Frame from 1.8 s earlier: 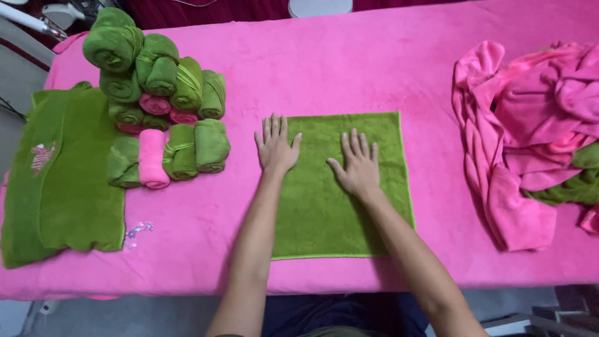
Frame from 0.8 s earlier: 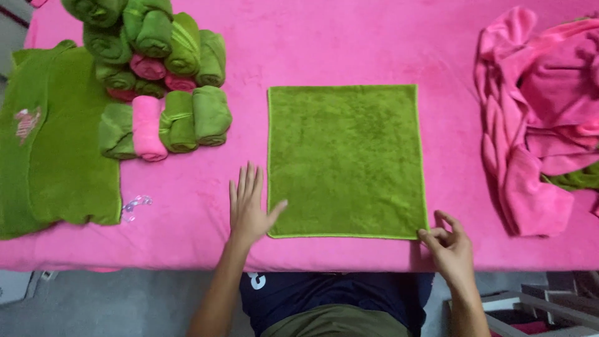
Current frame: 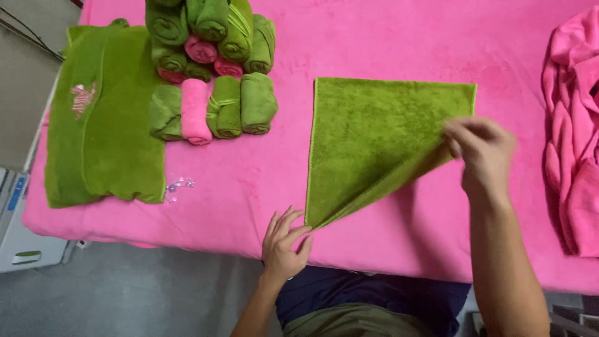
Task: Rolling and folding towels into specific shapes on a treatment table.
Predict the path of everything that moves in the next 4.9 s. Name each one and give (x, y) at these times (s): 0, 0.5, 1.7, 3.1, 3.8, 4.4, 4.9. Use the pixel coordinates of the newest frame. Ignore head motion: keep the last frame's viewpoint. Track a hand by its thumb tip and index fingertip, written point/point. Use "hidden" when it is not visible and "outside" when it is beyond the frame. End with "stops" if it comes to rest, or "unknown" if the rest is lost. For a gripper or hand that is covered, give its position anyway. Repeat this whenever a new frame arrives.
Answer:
green square towel: (374, 140) (367, 132) (368, 128) (365, 128) (362, 127) (366, 131) (368, 131)
left hand: (310, 236)/(311, 230) (316, 224)/(306, 230) (309, 223)/(304, 228) (360, 110)/(344, 88) (363, 109)/(344, 84) (367, 113)/(347, 89) (366, 113)/(346, 88)
right hand: (445, 125)/(449, 127) (328, 86)/(329, 86) (323, 109)/(319, 98) (467, 88)/(469, 75) (455, 79)/(460, 82) (429, 101)/(442, 78) (440, 110)/(444, 93)

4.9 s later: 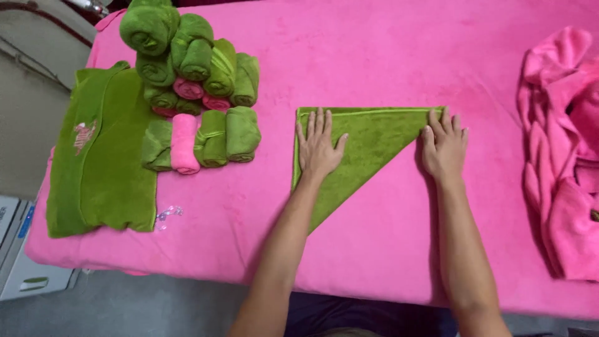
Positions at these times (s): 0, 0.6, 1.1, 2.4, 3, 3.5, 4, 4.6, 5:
green square towel: (354, 150) (342, 148) (349, 149) (354, 144) (339, 158) (350, 157) (355, 153) (358, 150) (357, 148)
left hand: (348, 133)/(329, 110) (389, 134)/(370, 114) (306, 221)/(285, 200) (363, 134)/(349, 110) (319, 125)/(300, 106) (332, 137)/(334, 125) (357, 166)/(364, 162) (362, 164)/(369, 162) (362, 170)/(368, 168)
right hand: (420, 128)/(424, 112) (419, 135)/(414, 110) (422, 139)/(417, 109) (427, 106)/(440, 93) (395, 145)/(407, 120) (397, 145)/(408, 120) (400, 142)/(409, 118) (353, 110)/(375, 96) (367, 113)/(380, 97)

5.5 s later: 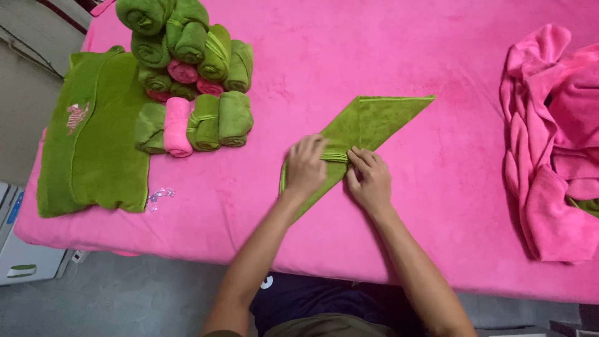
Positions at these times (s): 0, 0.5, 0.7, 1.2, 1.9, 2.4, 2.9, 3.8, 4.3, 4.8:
green square towel: (344, 142) (343, 147) (342, 146) (341, 146) (339, 146) (340, 146) (343, 142) (335, 147) (342, 135) (369, 142)
left hand: (319, 162)/(327, 141) (301, 163)/(282, 135) (297, 161)/(280, 135) (342, 153)/(345, 130) (351, 162)/(337, 131) (322, 156)/(300, 133) (355, 143)/(340, 117) (345, 180)/(347, 150) (351, 150)/(347, 136) (356, 138)/(356, 131)
right hand: (351, 168)/(348, 153) (351, 169)/(346, 156) (351, 170)/(348, 155) (351, 174)/(348, 155) (334, 117)/(342, 99) (332, 118)/(347, 96) (343, 116)/(354, 94) (399, 139)/(419, 130) (404, 102)/(419, 97) (376, 55)/(391, 35)

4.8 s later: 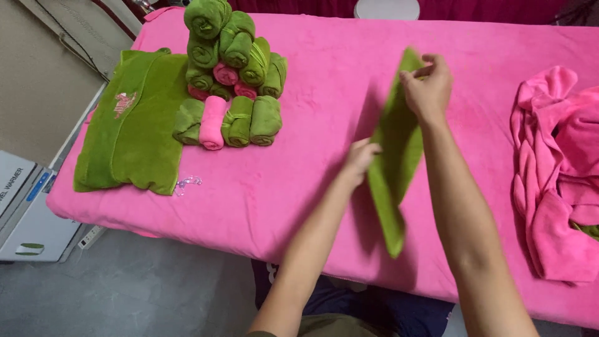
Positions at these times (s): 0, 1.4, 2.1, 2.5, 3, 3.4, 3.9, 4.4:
green square towel: (395, 154) (382, 162) (372, 164) (380, 162) (387, 151) (389, 148) (389, 146) (388, 141)
left hand: (382, 149)/(382, 143) (353, 253)/(354, 249) (352, 252)/(352, 252) (346, 258)/(352, 245) (353, 182)/(359, 186) (369, 145)/(369, 146) (370, 148)/(364, 137) (392, 174)/(383, 149)
right hand: (410, 74)/(426, 58) (352, 161)/(370, 135) (343, 104)/(370, 82) (412, 128)/(423, 109) (406, 213)/(399, 197) (401, 196)/(401, 198) (395, 198)/(381, 185) (396, 204)/(395, 181)

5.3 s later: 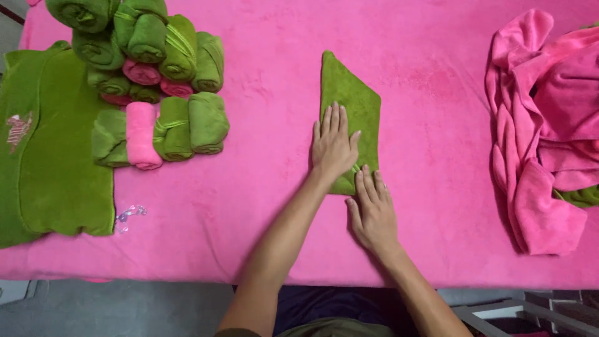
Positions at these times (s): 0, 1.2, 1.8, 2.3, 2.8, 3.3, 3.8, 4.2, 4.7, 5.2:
green square towel: (350, 129) (350, 133) (349, 130) (350, 131) (350, 131) (349, 127) (351, 136) (346, 153) (346, 147) (347, 146)
left hand: (359, 134)/(342, 109) (352, 188)/(351, 182) (344, 184)/(342, 180) (342, 177)/(346, 172) (366, 186)/(363, 173) (364, 177)/(363, 168) (360, 190)/(361, 173) (357, 212)/(359, 202) (359, 206)/(361, 192) (361, 198)/(363, 190)
right hand: (347, 201)/(357, 172) (365, 199)/(366, 182) (366, 179)/(371, 177) (365, 179)/(363, 177) (367, 175)/(368, 173) (367, 187)/(368, 169) (366, 188)/(369, 176) (366, 192)/(368, 193) (365, 203)/(364, 195) (366, 196)/(365, 185)

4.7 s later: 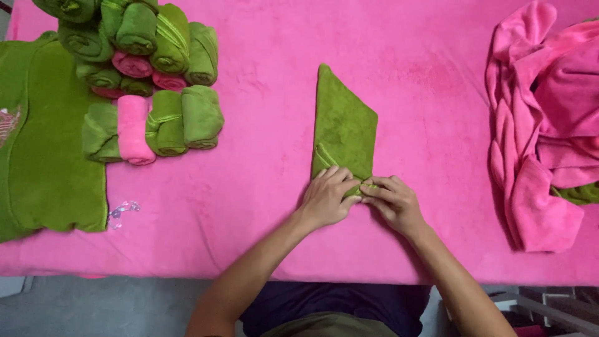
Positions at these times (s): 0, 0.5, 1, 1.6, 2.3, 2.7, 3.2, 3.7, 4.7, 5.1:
green square towel: (343, 140) (345, 139) (346, 139) (344, 145) (345, 146) (345, 149) (345, 144) (345, 160) (344, 160) (345, 151)
left hand: (356, 200)/(358, 186) (358, 193)/(360, 184) (359, 188)/(359, 177) (356, 194)/(358, 181) (354, 187)/(357, 173) (351, 201)/(353, 177) (350, 192)/(350, 173) (350, 210)/(350, 184) (350, 206)/(351, 177) (351, 192)/(352, 169)
right hand: (362, 197)/(361, 189) (363, 190)/(362, 179) (365, 188)/(365, 182) (361, 195)/(368, 186) (362, 192)/(360, 174) (359, 194)/(358, 176) (358, 192)/(355, 173) (355, 204)/(355, 184) (357, 199)/(356, 178) (360, 198)/(360, 166)

